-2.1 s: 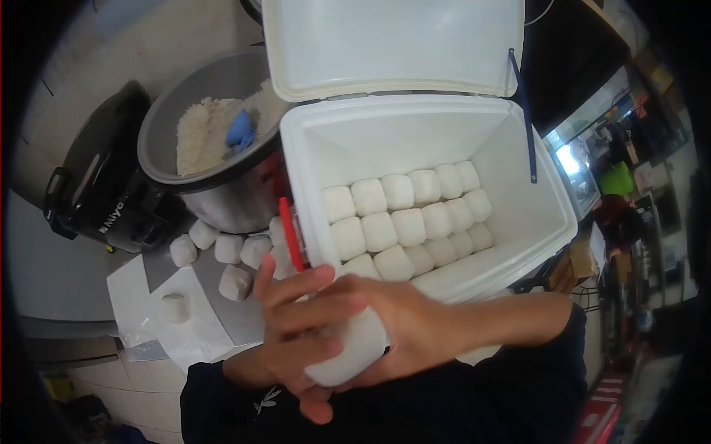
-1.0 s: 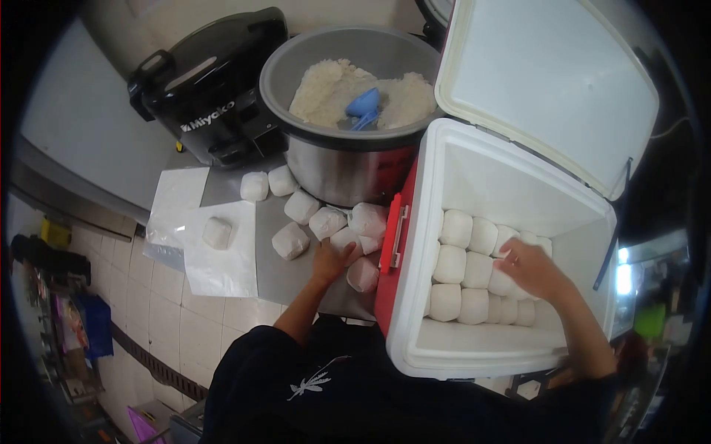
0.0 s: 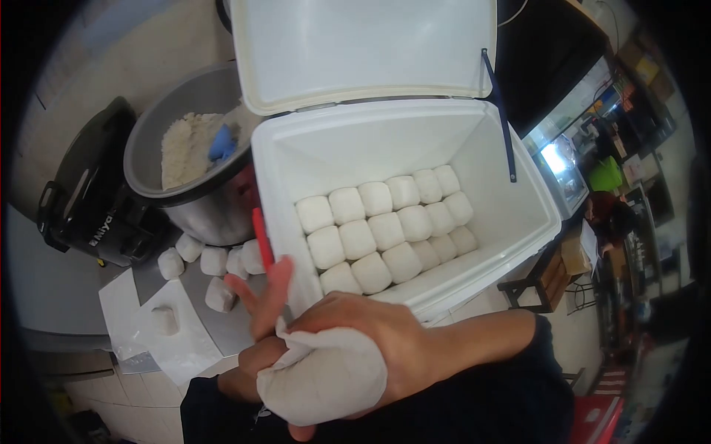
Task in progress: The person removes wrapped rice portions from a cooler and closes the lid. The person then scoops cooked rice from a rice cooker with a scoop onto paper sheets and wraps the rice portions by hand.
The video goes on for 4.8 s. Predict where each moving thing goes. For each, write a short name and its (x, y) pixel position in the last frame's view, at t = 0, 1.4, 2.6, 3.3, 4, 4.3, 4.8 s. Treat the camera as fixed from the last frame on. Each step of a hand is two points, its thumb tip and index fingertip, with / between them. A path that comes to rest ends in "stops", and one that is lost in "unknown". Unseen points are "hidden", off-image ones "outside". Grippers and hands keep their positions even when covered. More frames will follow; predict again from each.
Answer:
paper-wrapped rice portion: (324, 375) (429, 250) stops
paper-wrapped rice portion: (253, 255) (261, 247) (548, 204) (542, 172) (452, 243) stops
left hand: (333, 408)/(289, 300) (273, 251)/(245, 246) outside (549, 423)/(565, 388) outside/(154, 432) (143, 424)/(154, 393) unknown
right hand: (330, 406)/(293, 323) (391, 190)/(393, 161) (562, 216)/(548, 180) (558, 193)/(538, 167) (448, 236)/(449, 239) (453, 253)/(473, 252) (451, 189)/(453, 175)

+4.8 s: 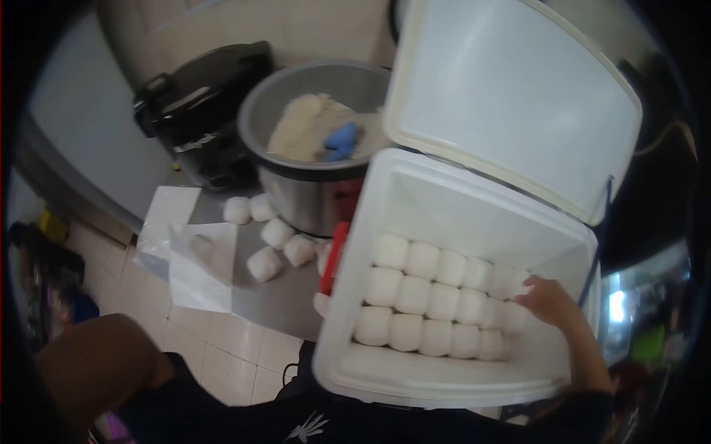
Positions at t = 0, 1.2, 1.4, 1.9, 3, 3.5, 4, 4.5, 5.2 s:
paper-wrapped rice portion: (264, 264) (238, 324) (280, 343) (516, 344) (511, 350) hidden hidden hidden hidden
right hand: (519, 300)/(528, 288) (201, 380)/(219, 314) (247, 413)/(292, 317) (506, 351)/(528, 333) (505, 353)/(508, 338) (508, 336)/(509, 331) unknown

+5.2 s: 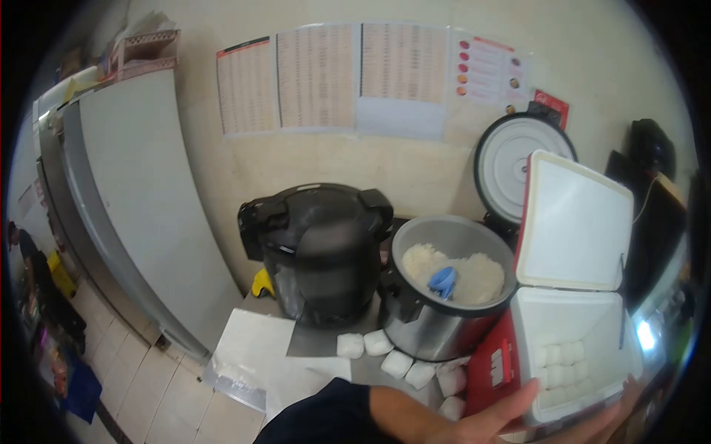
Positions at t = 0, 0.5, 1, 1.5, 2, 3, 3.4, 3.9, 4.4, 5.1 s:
paper-wrapped rice portion: (350, 345) (350, 345) (350, 345) (350, 345) (356, 349) (562, 325) (517, 345) (537, 336) stops
paper-wrapped rice portion: (378, 342) (378, 342) (378, 342) (378, 342) (378, 342) (378, 342) (378, 342) (377, 344) (438, 365) (544, 333)
left hand: (495, 442)/(583, 378) outside outside (381, 327)/(373, 314) (364, 347)/(345, 331) (467, 349)/(478, 310) (408, 358)/(405, 353) (385, 343)/(363, 334) (444, 374)/(428, 348) (480, 377)/(471, 341)
right hand: (625, 382)/(635, 369) (615, 398)/(626, 382) (610, 403)/(622, 384) (607, 404)/(625, 380) (594, 402)/(608, 382) (552, 337)/(555, 327) (502, 344)/(507, 344) (541, 329)/(545, 320) (475, 397)/(490, 340) (540, 329)/(540, 329)

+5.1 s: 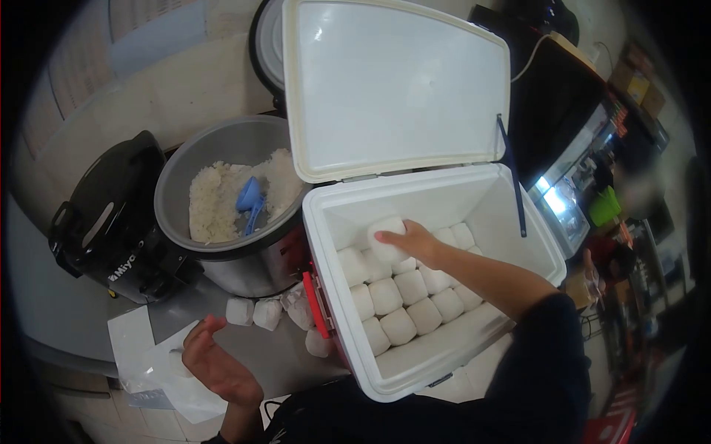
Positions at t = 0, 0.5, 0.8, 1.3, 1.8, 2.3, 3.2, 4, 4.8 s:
paper-wrapped rice portion: (388, 239) (395, 259) (386, 262) stops
paper-wrapped rice portion: (239, 311) (239, 311) (241, 307) (231, 420) (408, 225) (413, 247) (412, 255) stops
paper-wrapped rice portion: (268, 313) (268, 313) (268, 313) (268, 313) (268, 313) (270, 313) (279, 416) (431, 241) (436, 244)
paper-wrapped rice portion: (319, 342) (319, 342) (319, 342) (319, 342) (319, 342) (319, 342) hidden hidden (272, 351)
left hand: (214, 391)/(199, 329) (229, 311)/(214, 305) (247, 315)/(227, 302) (237, 437)/(213, 395) (222, 394)/(211, 318) (266, 312)/(247, 304) outside/(230, 435) (305, 336)/(291, 327) (283, 381)/(264, 333)
right hand: (374, 239)/(385, 231) (369, 250)/(391, 241) (376, 251)/(380, 229) outside/(208, 376) (392, 234)/(406, 210) (395, 242)/(416, 229) outside/(264, 367) (422, 229)/(443, 224) (286, 412)/(289, 340)

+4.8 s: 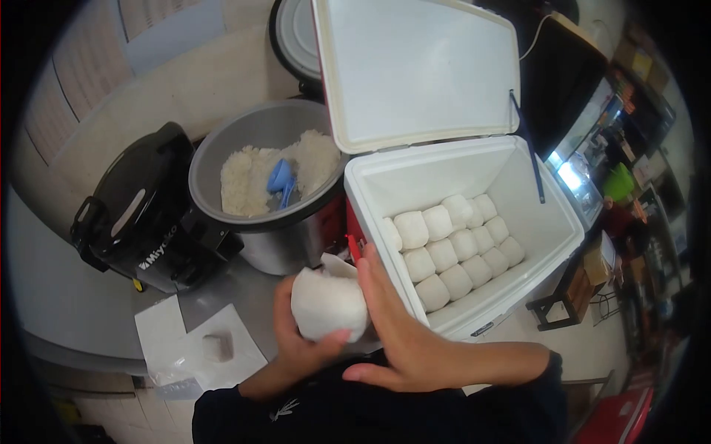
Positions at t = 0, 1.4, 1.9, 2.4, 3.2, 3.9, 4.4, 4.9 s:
red cooler with hinged lid: (455, 233) (455, 233) (455, 233) (455, 233) (455, 233) (455, 233) (485, 227) (496, 249)
paper-wrapped rice portion: (329, 304) (482, 208) stops
paper-wrapped rice portion: hidden (339, 276) (293, 287) (305, 298) (503, 180) (497, 201) stops
crumpled white plastic glove: (320, 268) (320, 268) (249, 255) (277, 328) (277, 328) (277, 328) (277, 328) hidden
left hand: (345, 329)/(322, 286) (352, 287)/(322, 277) (305, 300)/(278, 267) (306, 302)/(303, 290) (404, 320)/(389, 270) (468, 368)/(438, 350) (526, 355)/(512, 354) (575, 340)/(557, 343)
right hand: (351, 359)/(363, 271) (478, 183)/(481, 167) (335, 366)/(332, 320) (309, 308)/(327, 280) (495, 180)/(502, 164) (491, 94)/(491, 83) (512, 14)/(516, 7) (600, 216)/(609, 199)

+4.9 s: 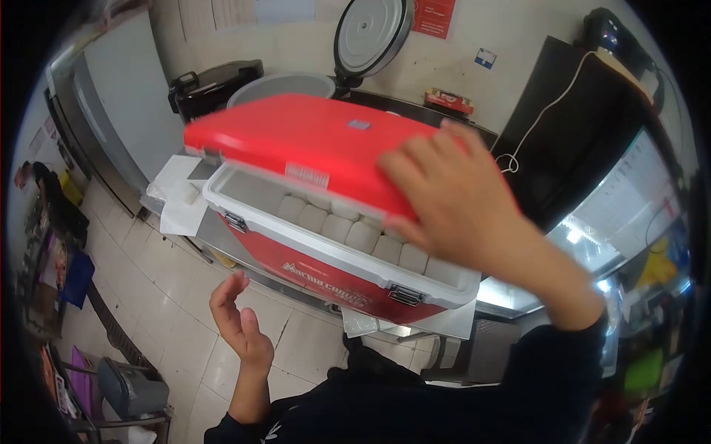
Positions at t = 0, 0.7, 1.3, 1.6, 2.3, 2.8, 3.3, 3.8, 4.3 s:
red cooler with hinged lid: (339, 222) (355, 208) (300, 197) (279, 199) (256, 233) (245, 241) (245, 260) (239, 271) (242, 260)
small floral rice cooker with white lid and red label: hidden (474, 156) (474, 156) (474, 156) (452, 170) (445, 182) stops
left hand: (244, 309)/(231, 277) (311, 232)/(301, 201) (234, 214)/(226, 190) (218, 203)/(200, 180) (197, 192)/(190, 185) (220, 185)/(207, 179) (228, 186)/(211, 184) (194, 219)/(181, 215) (213, 202)/(196, 199)
right hand: (405, 201)/(401, 155) (489, 212)/(473, 206) (422, 186)/(425, 174) (408, 167)/(411, 154) (459, 152)/(466, 145) (428, 130)/(434, 132) (423, 141)/(425, 138) (423, 142)/(428, 139) (425, 139)/(431, 138)

